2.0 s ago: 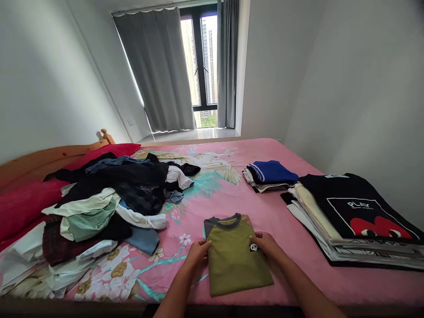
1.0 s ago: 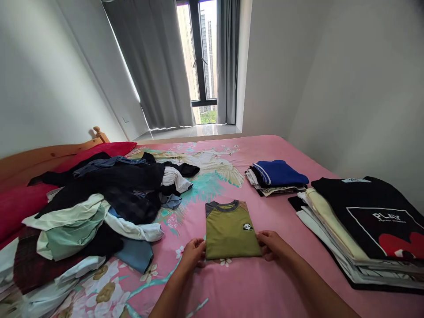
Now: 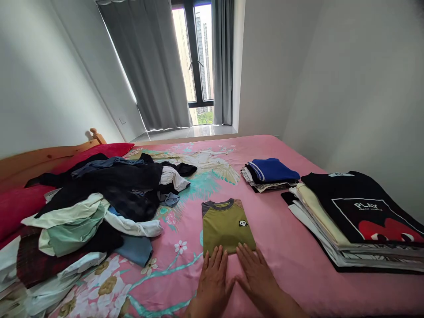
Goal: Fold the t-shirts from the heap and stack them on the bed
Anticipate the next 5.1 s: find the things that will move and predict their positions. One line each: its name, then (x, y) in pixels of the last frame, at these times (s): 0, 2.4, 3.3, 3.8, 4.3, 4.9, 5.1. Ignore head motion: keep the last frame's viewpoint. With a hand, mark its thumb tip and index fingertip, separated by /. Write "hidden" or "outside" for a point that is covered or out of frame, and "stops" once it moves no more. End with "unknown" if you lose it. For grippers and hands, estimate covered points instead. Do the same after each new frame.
left hand: (232, 279)/(230, 254) (202, 202)/(205, 205) stops
right hand: (239, 275)/(235, 252) (237, 194)/(237, 201) (239, 195)/(241, 200) (238, 196)/(240, 200) (238, 193)/(240, 200) (242, 197)/(240, 201) (242, 197)/(241, 200)

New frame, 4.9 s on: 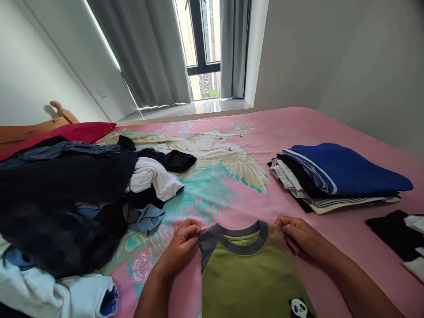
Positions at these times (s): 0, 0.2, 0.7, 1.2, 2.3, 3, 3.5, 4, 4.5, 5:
olive green panda t-shirt: (250, 281) (250, 280) (250, 279) (247, 285) (247, 285) (247, 285) (249, 299) outside (257, 306) (252, 312)
left hand: (200, 235)/(204, 241) (200, 234)/(201, 242) (196, 234)/(198, 241) (189, 230)/(196, 226) (234, 255)/(209, 226) outside/(220, 275) (193, 237)/(194, 257) unknown
right hand: (283, 229)/(281, 238) (284, 229)/(282, 237) (277, 223)/(283, 235) (279, 219)/(278, 216) (253, 253)/(268, 225) (259, 310)/(265, 266) outside/(240, 283) outside (282, 231)/(287, 252) (272, 263)/(265, 239)

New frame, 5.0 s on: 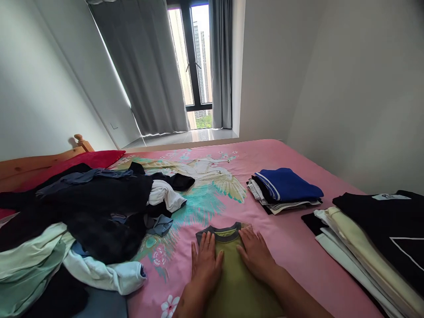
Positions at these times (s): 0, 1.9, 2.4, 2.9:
olive green panda t-shirt: (233, 271) (236, 277) (252, 298) outside
left hand: (218, 254)/(213, 237) (215, 274)/(212, 278) unknown
right hand: (243, 241)/(242, 231) (258, 263)/(257, 261) (281, 282)/(273, 275) outside

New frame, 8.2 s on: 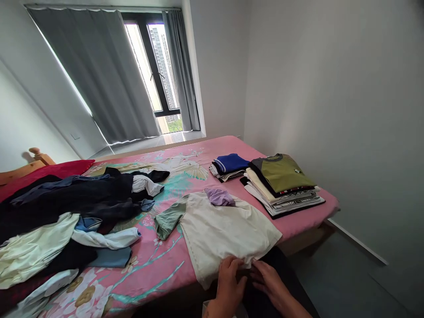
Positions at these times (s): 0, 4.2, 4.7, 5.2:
cream t-shirt with green and purple sleeves: (225, 231) (192, 219) (193, 227) (195, 235)
left hand: (241, 281)/(245, 264) (59, 244)/(83, 233) unknown
right hand: (253, 257)/(251, 263) (259, 178)/(251, 180) unknown

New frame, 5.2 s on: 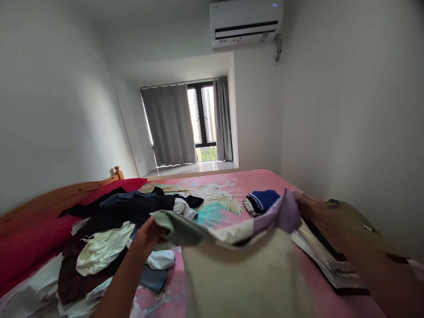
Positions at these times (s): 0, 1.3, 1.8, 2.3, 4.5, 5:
cream t-shirt with green and purple sleeves: (240, 274) (236, 273) hidden hidden (301, 219) (226, 256)
right hand: (298, 195)/(294, 197) (296, 309)/(297, 316) unknown

